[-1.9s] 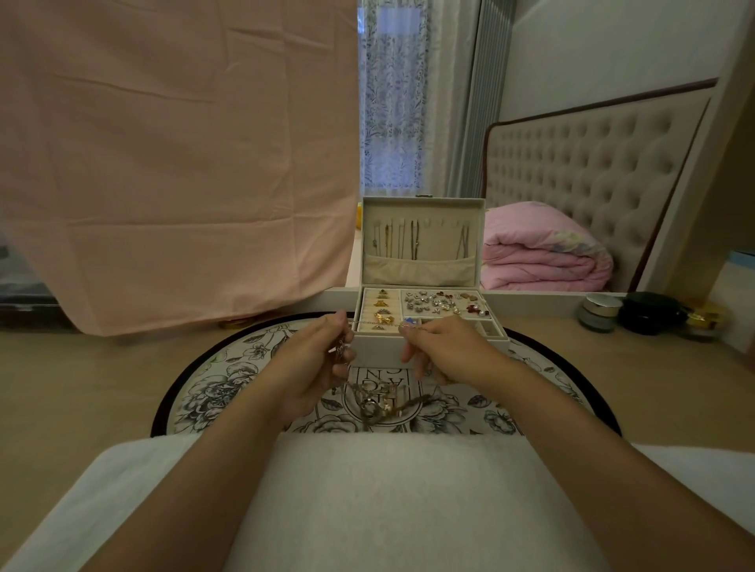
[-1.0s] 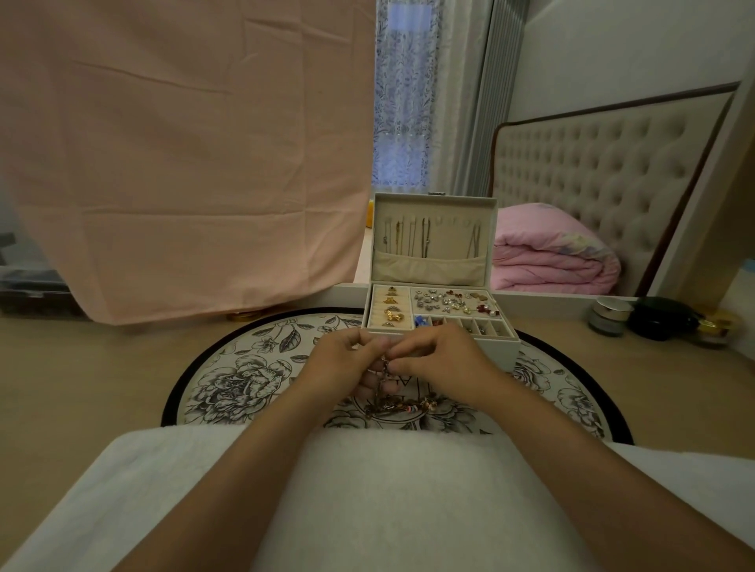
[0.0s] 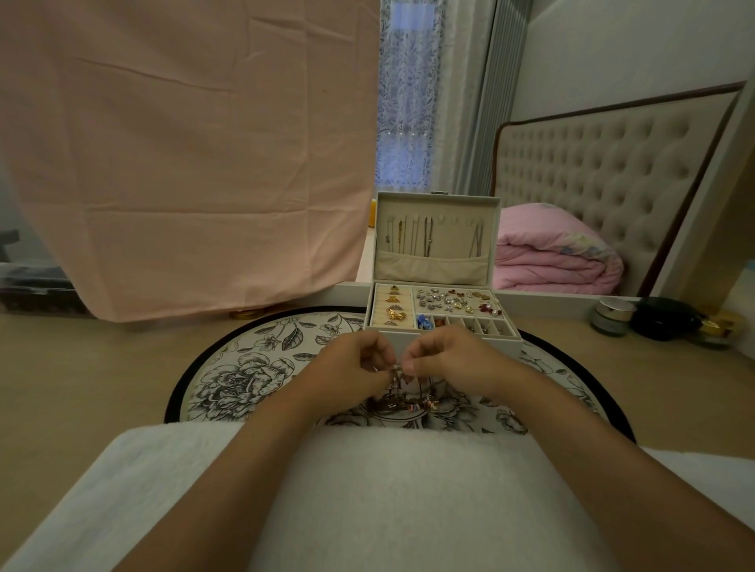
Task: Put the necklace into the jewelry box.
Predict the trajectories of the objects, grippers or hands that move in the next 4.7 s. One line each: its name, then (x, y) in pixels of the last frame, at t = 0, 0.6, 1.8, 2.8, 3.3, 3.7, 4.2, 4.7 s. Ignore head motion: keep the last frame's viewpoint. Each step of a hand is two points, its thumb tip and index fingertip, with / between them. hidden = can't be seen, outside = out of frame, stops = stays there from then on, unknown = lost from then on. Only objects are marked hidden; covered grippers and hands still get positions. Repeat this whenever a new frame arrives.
tangled necklace chain with pendants: (398, 395) (400, 394) (410, 389) (384, 388) (392, 388) (398, 390) (384, 393) (392, 406)
left hand: (387, 377)/(395, 365) (403, 352)/(399, 340) (327, 321)/(333, 332) (335, 349)/(348, 342) (376, 371)/(375, 369) (378, 386)/(384, 378) (344, 374)/(339, 390) (371, 386)/(375, 381)
right hand: (402, 366)/(400, 369) (406, 334)/(403, 358) (405, 331)/(409, 345) (356, 350)/(342, 349) (404, 387)/(402, 378) (420, 394)/(414, 388) (452, 390)/(442, 387) (411, 374)/(394, 373)

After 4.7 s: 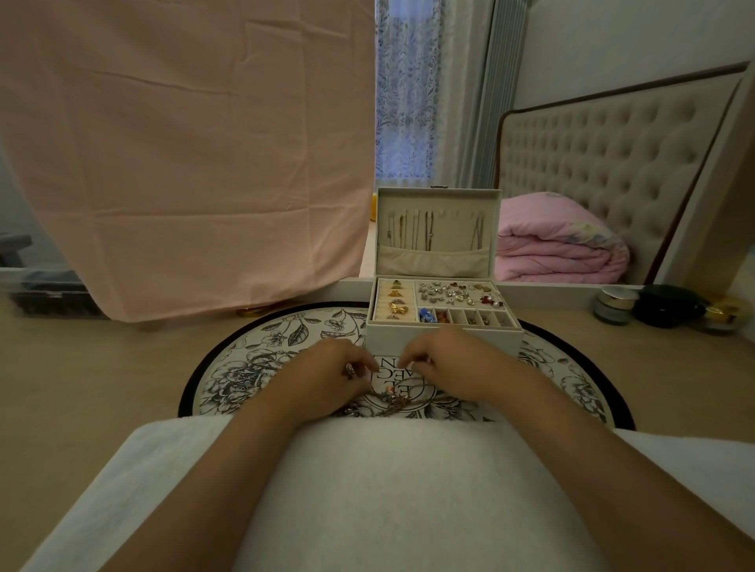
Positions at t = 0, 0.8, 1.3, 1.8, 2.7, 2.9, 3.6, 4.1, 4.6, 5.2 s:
tangled necklace chain with pendants: (395, 397) (385, 378) (372, 368) (402, 361) (396, 374) stops
left hand: (374, 379)/(379, 374) (394, 388)/(364, 380) (377, 348)/(374, 356) (394, 339)/(391, 319) (402, 347)/(411, 352) (396, 342)/(405, 347) (394, 328)/(413, 331) (394, 330)/(404, 343) (393, 337)/(398, 353) (385, 328)/(393, 342)
right hand: (413, 367)/(396, 366) (393, 377)/(394, 377) (376, 377)/(366, 338) (408, 333)/(402, 330) (428, 336)/(419, 323) (417, 337)/(410, 340) (412, 328)/(403, 345) (399, 343)/(396, 342) (409, 339)/(403, 348) (402, 340)/(399, 358)

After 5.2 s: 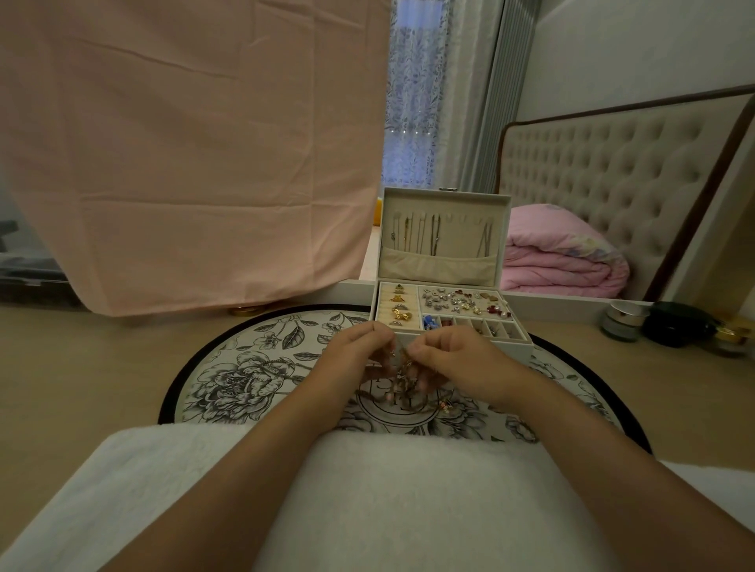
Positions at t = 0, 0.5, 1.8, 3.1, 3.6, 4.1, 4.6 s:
tangled necklace chain with pendants: (401, 387) (404, 378) (406, 369) (401, 368) (401, 371) (416, 360) (394, 358)
left hand: (390, 335)/(398, 351) (403, 340)/(398, 367) (380, 352)/(386, 365) (390, 349)/(406, 358) (376, 351)/(386, 371) (418, 351)/(425, 341) (387, 325)/(403, 336)
right hand: (408, 348)/(404, 367) (414, 328)/(406, 349) (421, 318)/(418, 344) (399, 355)/(404, 368) (412, 338)/(431, 374) (425, 311)/(408, 325) (411, 327)/(407, 346)

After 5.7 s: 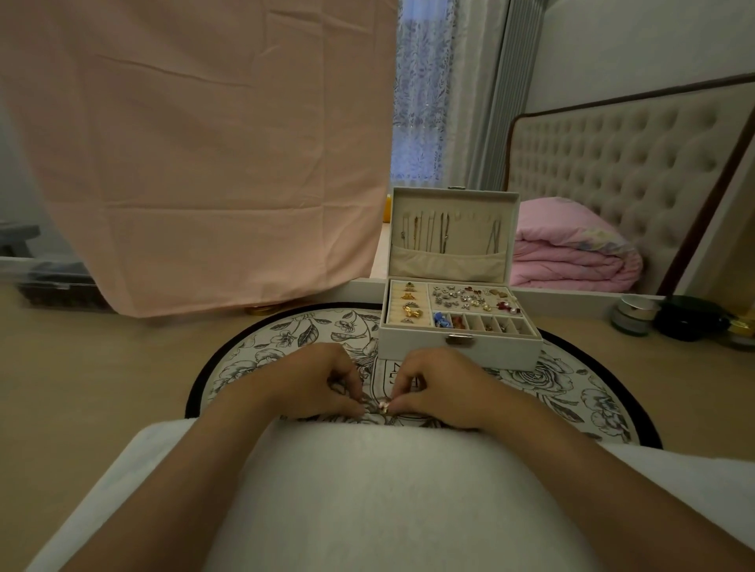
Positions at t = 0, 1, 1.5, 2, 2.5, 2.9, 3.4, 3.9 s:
tangled necklace chain with pendants: (380, 408) (395, 366) (416, 396) (398, 392) (390, 376) (380, 377) (399, 382) (402, 364)
left hand: (366, 408)/(360, 401) (362, 342)/(358, 342) (313, 338)/(323, 343) (388, 383)/(397, 380) (384, 349)/(394, 356) (380, 345)/(384, 352) (386, 357)/(386, 363) (379, 354)/(383, 364)
right hand: (385, 404)/(388, 398) (408, 370)/(397, 362) (408, 384)/(411, 384) (399, 395)/(399, 388) (396, 374)/(395, 366) (381, 383)/(393, 361) (404, 361)/(386, 344) (417, 325)/(405, 329)

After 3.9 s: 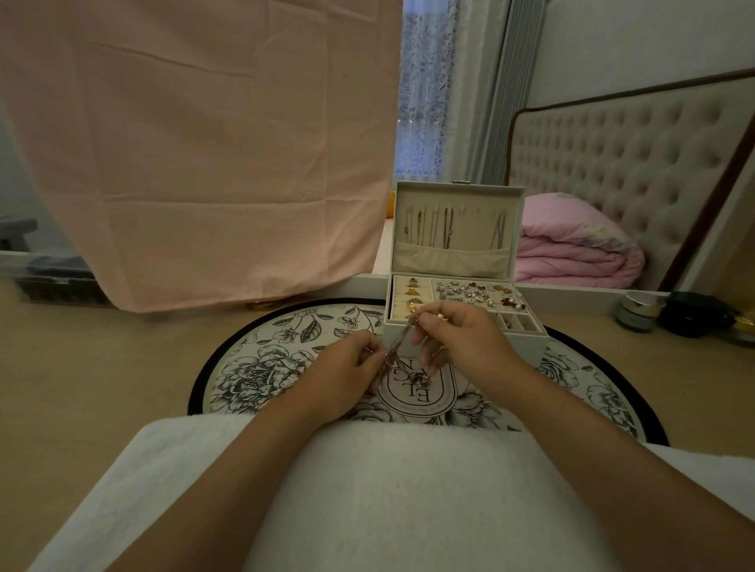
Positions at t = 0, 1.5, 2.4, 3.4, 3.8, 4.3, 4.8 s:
tangled necklace chain with pendants: (407, 360) (434, 354) (423, 395) (422, 377) (421, 383) (418, 386) (417, 387)
left hand: (384, 350)/(387, 359) (362, 374)/(388, 382) (372, 370)/(393, 373) (381, 345)/(380, 351) (380, 351)/(397, 359) (405, 356)/(402, 367) (405, 361)/(398, 364)
right hand: (423, 320)/(410, 325) (437, 311)/(445, 332) (399, 377)/(393, 373) (410, 343)/(408, 356) (412, 335)/(404, 355) (402, 340)/(399, 368) (406, 352)/(410, 353)

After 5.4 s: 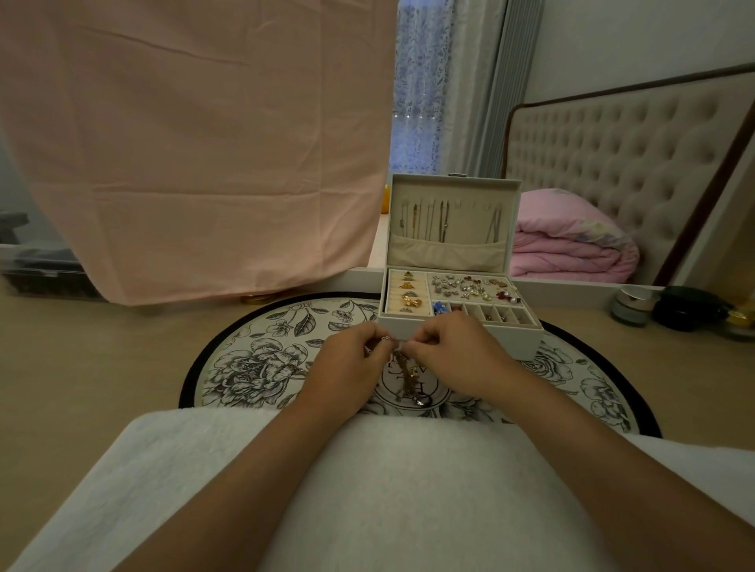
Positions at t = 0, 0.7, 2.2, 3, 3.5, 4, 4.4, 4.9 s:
tangled necklace chain with pendants: (409, 379) (407, 373) (413, 359) (408, 362) (402, 368) (399, 351) (402, 361) (394, 366)
left hand: (392, 336)/(400, 343) (393, 337)/(403, 341) (403, 340)/(412, 338) (394, 349)/(403, 358) (389, 320)/(406, 341) (391, 318)/(401, 333) (391, 324)/(400, 336) (386, 336)/(383, 347)
right hand: (400, 342)/(407, 355) (406, 345)/(403, 343) (413, 322)/(398, 338) (408, 323)/(403, 340) (398, 341)/(407, 360) (416, 304)/(415, 320) (417, 321)/(420, 336) (418, 342)/(417, 349)

